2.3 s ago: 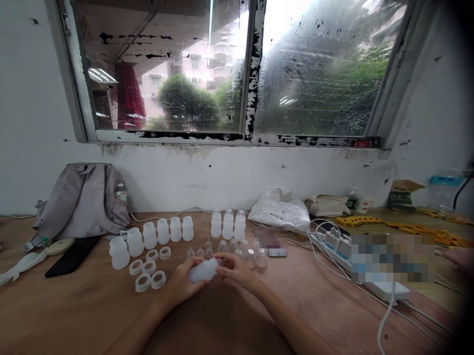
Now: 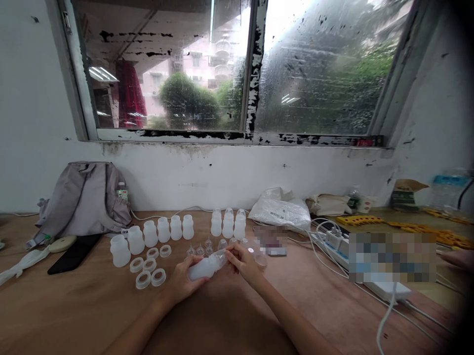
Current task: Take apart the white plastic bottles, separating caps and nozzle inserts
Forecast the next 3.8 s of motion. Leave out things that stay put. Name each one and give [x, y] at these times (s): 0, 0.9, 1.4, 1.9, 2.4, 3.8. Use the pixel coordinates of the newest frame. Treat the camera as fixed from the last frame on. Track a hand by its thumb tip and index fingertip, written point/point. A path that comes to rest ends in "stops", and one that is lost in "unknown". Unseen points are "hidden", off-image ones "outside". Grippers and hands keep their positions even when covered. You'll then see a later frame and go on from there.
white plastic bottle: [202, 268] [208, 274] [211, 278] [206, 229] stops
clear dome cap: [221, 257] [215, 255] [211, 254] [206, 212] stops
white screw ring: [216, 261] [213, 260] [211, 260] [206, 218] stops
right hand: [226, 252]/[227, 256] [227, 251]/[220, 243] [228, 246]/[225, 247] [227, 248]/[224, 250] [225, 252]/[222, 253] [224, 254]/[221, 255]

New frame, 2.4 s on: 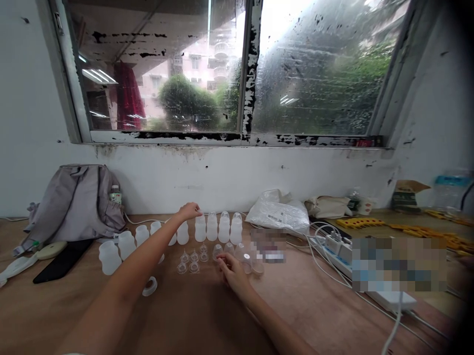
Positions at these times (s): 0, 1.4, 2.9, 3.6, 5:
white screw ring: [150, 286] [150, 286] [171, 272] [201, 280] [210, 274]
clear silicone nozzle: hidden hidden [199, 274] [202, 278] [211, 272]
left hand: [202, 215]/[200, 212] [201, 213]/[200, 210] [172, 283]/[178, 268] [206, 292]/[207, 274] [202, 294]/[209, 273]
right hand: [219, 258]/[217, 260] [218, 260]/[215, 262] [201, 278]/[199, 271] [215, 272]/[210, 267] [217, 273]/[214, 268]

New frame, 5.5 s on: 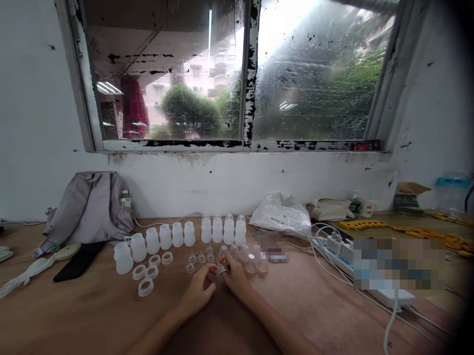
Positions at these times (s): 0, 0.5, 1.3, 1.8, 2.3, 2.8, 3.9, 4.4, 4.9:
white plastic bottle: [190, 235] [189, 235] [210, 274] [210, 274] [210, 277] [211, 281] [207, 273] stops
clear dome cap: hidden hidden hidden hidden hidden hidden [244, 253] [238, 249] [226, 259]
white screw ring: [220, 270] [220, 269] [223, 255] [220, 261] [222, 262] [224, 269] [218, 260] [219, 264] [221, 265]
clear silicone nozzle: [220, 268] [220, 268] [226, 253] [223, 255] [227, 257] [228, 264] [223, 252] [224, 257] [226, 258]
left hand: [211, 284]/[219, 270] [190, 228]/[189, 226] [218, 273]/[211, 257] [216, 275]/[213, 262] [216, 275]/[215, 264] [218, 280]/[218, 268] [213, 272]/[211, 262] [214, 277]/[213, 264] [215, 279]/[213, 265]
right hand: [226, 273]/[219, 265] [223, 272]/[215, 262] [227, 255]/[226, 249] [225, 256]/[223, 252] [230, 254]/[230, 254] [229, 254]/[236, 265] [240, 256]/[239, 250] [243, 242]/[244, 245] [231, 253]/[233, 258]

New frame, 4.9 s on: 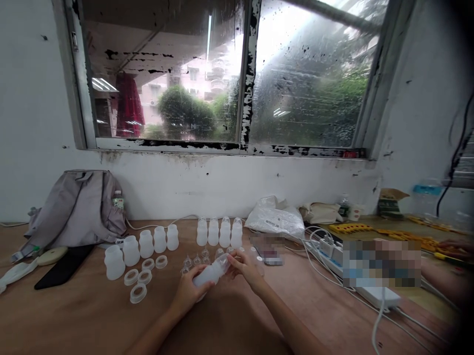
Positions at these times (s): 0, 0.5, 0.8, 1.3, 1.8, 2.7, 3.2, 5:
white plastic bottle: [205, 279] [204, 280] [205, 281] [203, 279] [203, 281] [207, 277] [196, 250] [191, 236]
clear dome cap: [223, 262] [222, 266] [222, 266] [219, 265] [218, 269] [208, 256] [195, 229] [191, 222]
white screw ring: [218, 268] [217, 271] [217, 272] [214, 270] [214, 272] [207, 261] [195, 236] [191, 227]
white screw ring: [139, 293] [139, 293] [139, 293] [139, 293] [139, 293] [139, 293] [139, 293] [159, 278]
left hand: [212, 282]/[210, 269] [211, 284]/[210, 271] [212, 286]/[211, 270] [211, 284]/[208, 269] [211, 286]/[209, 271] [214, 285]/[208, 264] [199, 233]/[197, 226] [163, 279]/[163, 270]
right hand: [228, 256]/[231, 261] [228, 259]/[230, 265] [229, 259]/[231, 264] [227, 260]/[228, 265] [226, 263]/[227, 268] [227, 258]/[220, 256] [223, 261]/[218, 262] [192, 274]/[193, 269]

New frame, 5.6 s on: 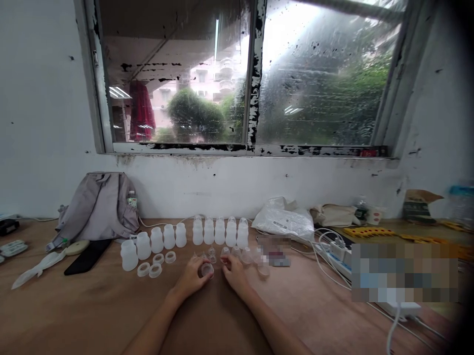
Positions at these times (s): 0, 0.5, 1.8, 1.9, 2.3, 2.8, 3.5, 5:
white plastic bottle: [181, 236] [181, 236] [181, 236] [181, 236] [182, 238] [202, 270] [202, 270] [205, 274]
white screw ring: [207, 269] [209, 273] [218, 268] [218, 268] [220, 266] [218, 256] [213, 263] [217, 268]
clear silicone nozzle: [207, 269] [210, 271] [218, 266] [218, 266] [220, 264] [221, 254] [219, 259] hidden
left hand: [212, 273]/[213, 264] [209, 265]/[210, 268] [203, 249]/[204, 248] [194, 240]/[195, 235] [188, 236]/[188, 233] [209, 268]/[203, 252] [211, 277]/[207, 261] [212, 281]/[211, 266]
right hand: [226, 266]/[219, 259] [225, 272]/[216, 264] [223, 268]/[215, 261] [223, 268]/[214, 262] [222, 264]/[216, 260] [226, 253]/[221, 247] [223, 256]/[223, 251] [219, 258]/[224, 269]

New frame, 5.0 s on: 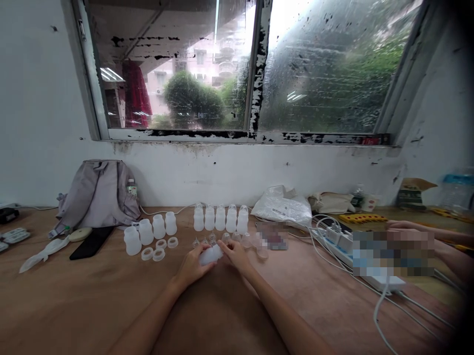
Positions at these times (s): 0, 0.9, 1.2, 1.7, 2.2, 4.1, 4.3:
white plastic bottle: [209, 256] [203, 250] [203, 250] [205, 252] [206, 254] hidden [188, 220]
clear dome cap: hidden [226, 240] [227, 242] [229, 235] [219, 244] hidden [187, 208]
white screw ring: [219, 251] [211, 243] [212, 244] [213, 246] [215, 247] hidden [187, 213]
left hand: [214, 264]/[213, 250] [210, 254]/[205, 243] [210, 256]/[205, 244] [211, 258]/[208, 245] [212, 261]/[209, 247] unknown
right hand: [220, 242]/[225, 252] [226, 238]/[226, 230] [228, 241]/[227, 237] [236, 232]/[234, 229] [226, 238]/[223, 239] [220, 254]/[215, 249] [219, 254]/[214, 248]

